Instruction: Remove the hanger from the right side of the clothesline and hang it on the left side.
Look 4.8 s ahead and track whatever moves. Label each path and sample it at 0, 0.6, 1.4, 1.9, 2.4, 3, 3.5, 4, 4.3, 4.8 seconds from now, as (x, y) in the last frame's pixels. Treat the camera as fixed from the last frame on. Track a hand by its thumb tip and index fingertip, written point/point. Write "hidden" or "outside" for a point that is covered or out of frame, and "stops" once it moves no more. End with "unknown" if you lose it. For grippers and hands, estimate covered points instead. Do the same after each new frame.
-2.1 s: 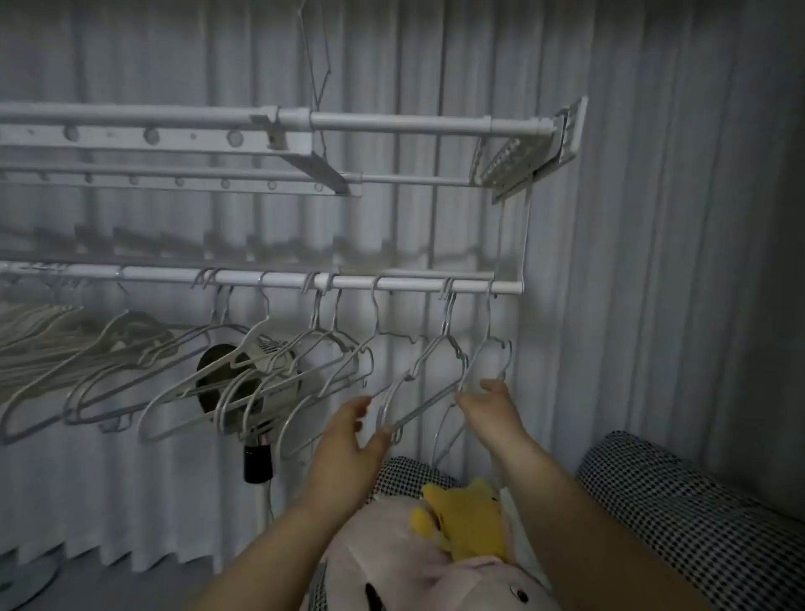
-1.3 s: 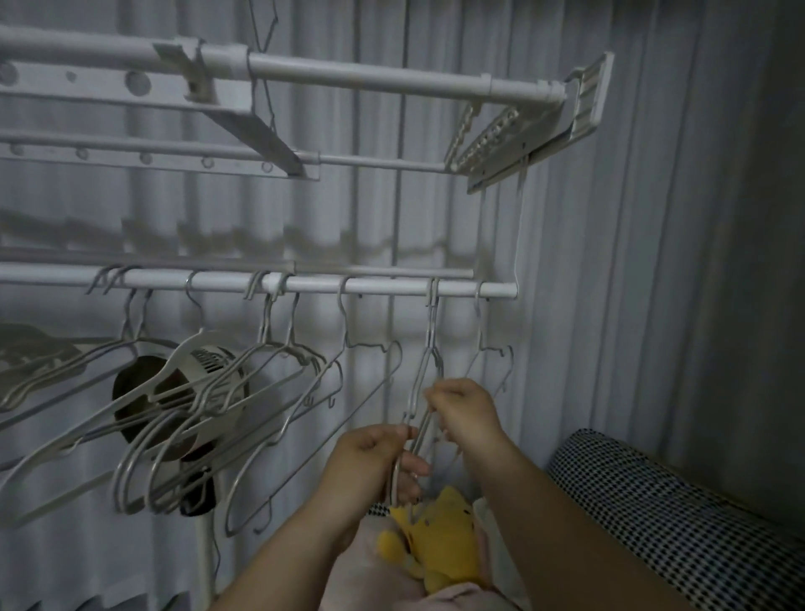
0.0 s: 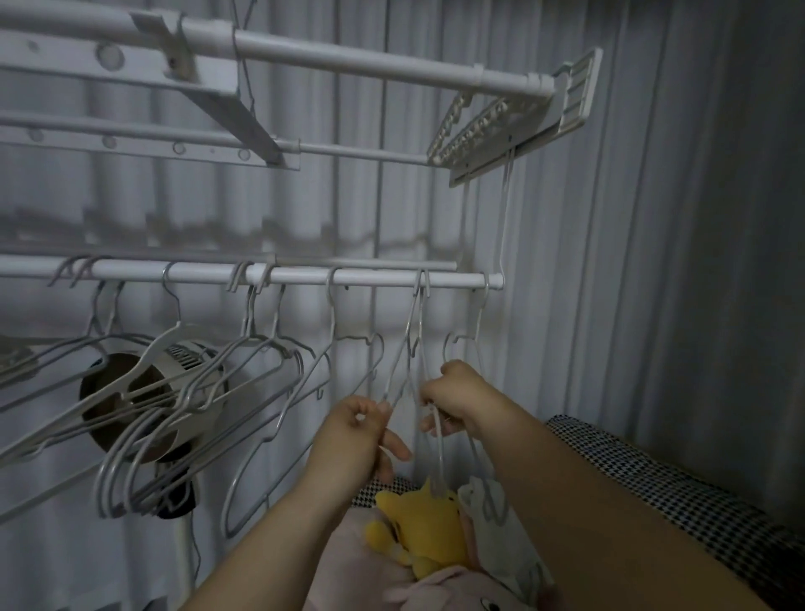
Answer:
gray wire hanger: (478, 409) (478, 409) (478, 409) (478, 409) (478, 409) (478, 409) (478, 409) (504, 407) (507, 404) (514, 403)
gray wire hanger: (430, 403) (448, 381) (470, 444) outside hidden hidden outside (492, 528) (487, 451) (482, 398)
left hand: (382, 396)/(387, 413) (325, 382)/(337, 367) (348, 448)/(313, 403) (322, 606)/(329, 557) unknown
right hand: (421, 391)/(427, 377) (440, 366)/(438, 377) (449, 423)/(463, 438) outside unknown

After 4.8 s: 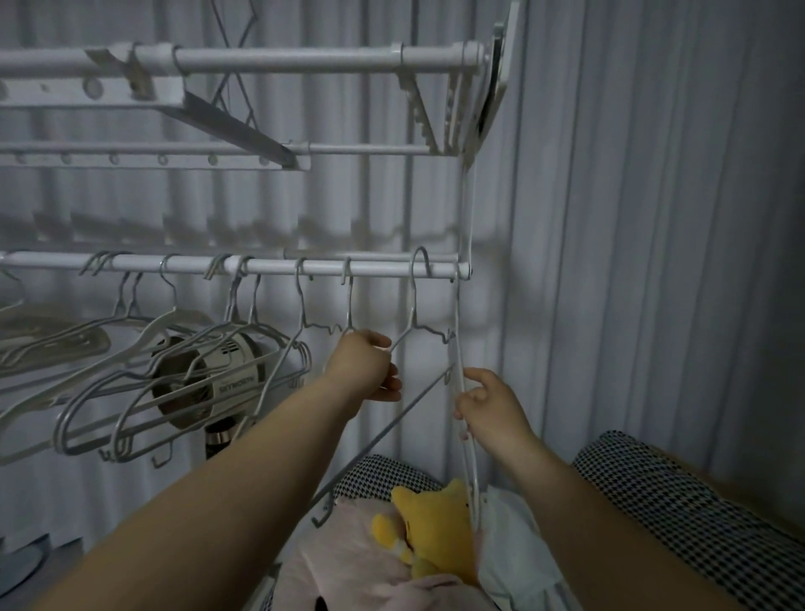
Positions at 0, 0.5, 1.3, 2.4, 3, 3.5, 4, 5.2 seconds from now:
gray wire hanger: (463, 403) (466, 404) (461, 400) (465, 406) (445, 398) (443, 397) (429, 407) (429, 407)
gray wire hanger: (384, 391) (372, 392) (349, 392) (423, 400) (416, 405) (422, 398) (391, 401) (391, 401)
gray wire hanger: (342, 378) (342, 378) (342, 378) (342, 378) (334, 376) (356, 354) (329, 428) outside
left hand: (379, 355)/(389, 341) (354, 352)/(366, 335) (337, 357)/(346, 334) (424, 354)/(415, 347) (296, 400)/(297, 382) (311, 350)/(321, 348) (282, 406)/(295, 413) unknown
right hand: (454, 392)/(456, 368) (460, 396)/(460, 371) (464, 394)/(462, 368) (463, 399)/(461, 368) (396, 414)/(445, 364) (408, 409)/(444, 371) (425, 386)/(439, 342) outside

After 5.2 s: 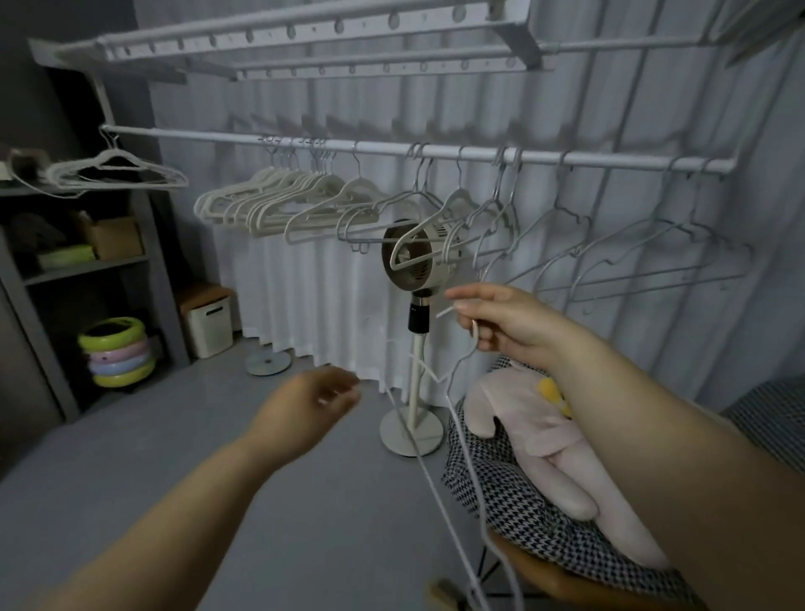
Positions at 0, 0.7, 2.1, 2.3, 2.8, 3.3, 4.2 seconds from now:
gray wire hanger: (648, 258) (648, 258) (662, 272) (658, 271) (646, 265) stops
gray wire hanger: (453, 454) (495, 362) (621, 275) (631, 270) (630, 263) stops
gray wire hanger: (538, 249) (538, 249) (538, 249) (538, 249) (538, 249) (521, 253) (582, 266)
gray wire hanger: (497, 242) (497, 242) (497, 242) (497, 242) (497, 242) (481, 236) (521, 234)
left hand: (357, 382)/(359, 370) (485, 344)/(490, 344) (642, 225)/(635, 225) (644, 224)/(633, 225) (526, 206)/(529, 203) (468, 223)/(467, 214) (493, 217)/(500, 230)
right hand: (450, 307)/(443, 296) (558, 243)/(552, 242) (654, 246)/(676, 211) (653, 244)/(675, 211) (614, 213)/(627, 180) (515, 218)/(532, 195) (579, 229)/(590, 217)

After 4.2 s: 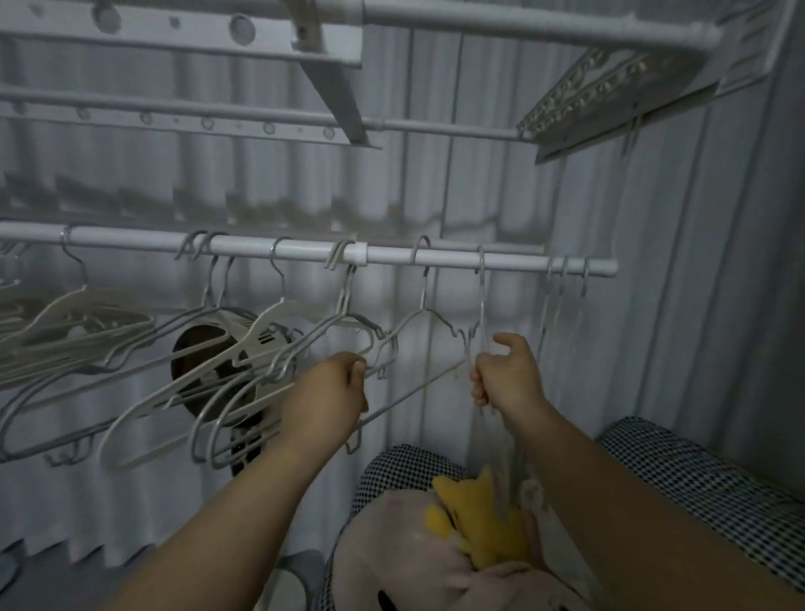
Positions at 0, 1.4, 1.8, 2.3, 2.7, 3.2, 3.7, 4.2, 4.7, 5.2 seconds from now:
gray wire hanger: (488, 403) (500, 390) (500, 390) (500, 390) (500, 390) (504, 407) (504, 397) (507, 400) (481, 399) (479, 391)
gray wire hanger: (396, 365) outside outside outside outside (429, 550) (440, 397) (460, 401) (466, 395) (466, 395)
gray wire hanger: (308, 375) (308, 375) (308, 375) (308, 375) (308, 375) (308, 375) (308, 375) (308, 375) (308, 375) (331, 367)
left hand: (355, 354)/(370, 374) (184, 610)/outside outside outside outside (415, 523)/(434, 507) (436, 357)/(434, 341) (458, 363)/(449, 348) (402, 339)/(395, 325) (288, 368)/(289, 356)
right hand: (481, 357)/(485, 334) (396, 403)/(397, 360) (211, 555)/outside outside (322, 534)/outside (487, 367)/(482, 347) (516, 374)/(510, 336) (516, 374)/(502, 345) (496, 329)/(486, 298) (428, 348)/(435, 310)

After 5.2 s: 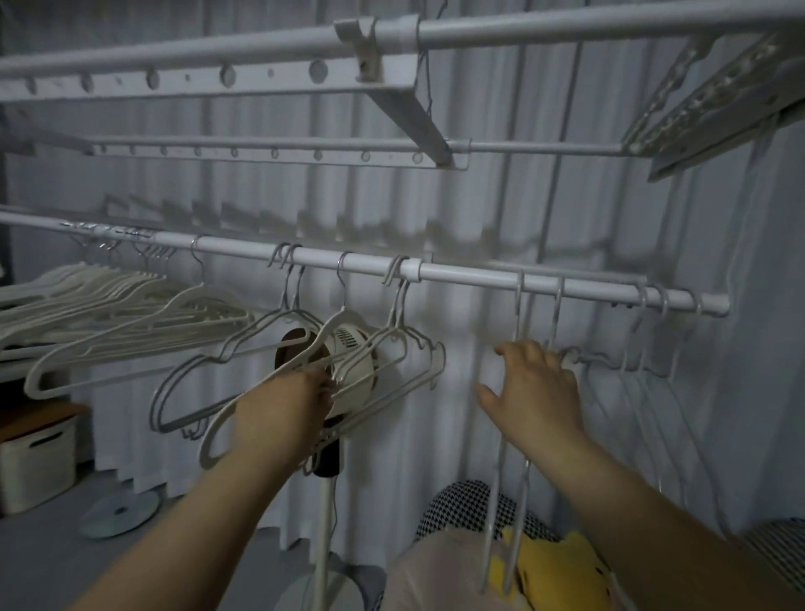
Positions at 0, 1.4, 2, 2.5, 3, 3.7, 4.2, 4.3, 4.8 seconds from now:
gray wire hanger: (535, 435) (568, 457) (579, 451) (579, 451) (579, 451) (575, 453) (557, 447) (555, 445) (578, 454)
gray wire hanger: (503, 435) (521, 450) (528, 444) (528, 444) (528, 444) (523, 434) (513, 438) (515, 436) (538, 445)
gray wire hanger: (375, 380) (394, 485) outside outside outside (438, 492) (401, 466) (402, 452) (445, 433)
left hand: (327, 373)/(334, 363) (330, 433)/(342, 450) outside outside outside (443, 443)/(446, 422) (407, 430)/(406, 409) (411, 420)/(410, 400) (453, 389)/(449, 360)
right hand: (474, 375)/(490, 336) (487, 412)/(480, 362) (342, 471)/(347, 516) outside (422, 591)/(414, 558) (538, 406)/(541, 373) (516, 391)/(519, 372) (519, 387)/(518, 362) (538, 388)/(536, 352)

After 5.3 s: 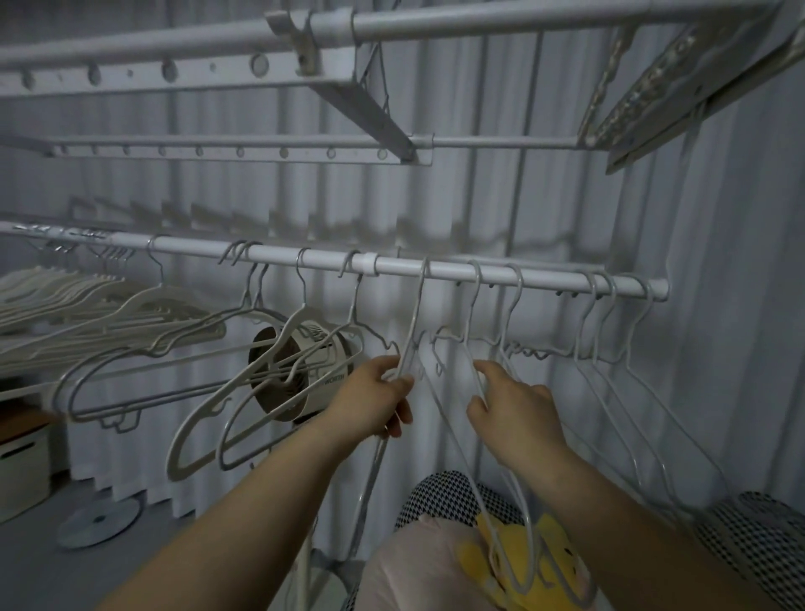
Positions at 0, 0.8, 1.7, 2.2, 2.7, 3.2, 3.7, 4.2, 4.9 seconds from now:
gray wire hanger: (516, 435) (512, 434) (521, 418) stops
gray wire hanger: (396, 416) (414, 417) (414, 417) (414, 417) (414, 417) (414, 417) (414, 417) (411, 419) (427, 413)
gray wire hanger: (321, 378) (329, 377) (340, 379) (273, 548) outside outside outside (256, 497) (326, 373)
left hand: (408, 371)/(403, 351) (276, 385)/(277, 381) (292, 366)/(300, 377) (121, 523)/(126, 540) outside unknown
right hand: (474, 382)/(469, 344) (472, 377)/(467, 346) (490, 378)/(485, 357) (389, 430)/(384, 375) outside outside (163, 424)/(153, 420) (367, 349)/(375, 320) (423, 373)/(419, 330)

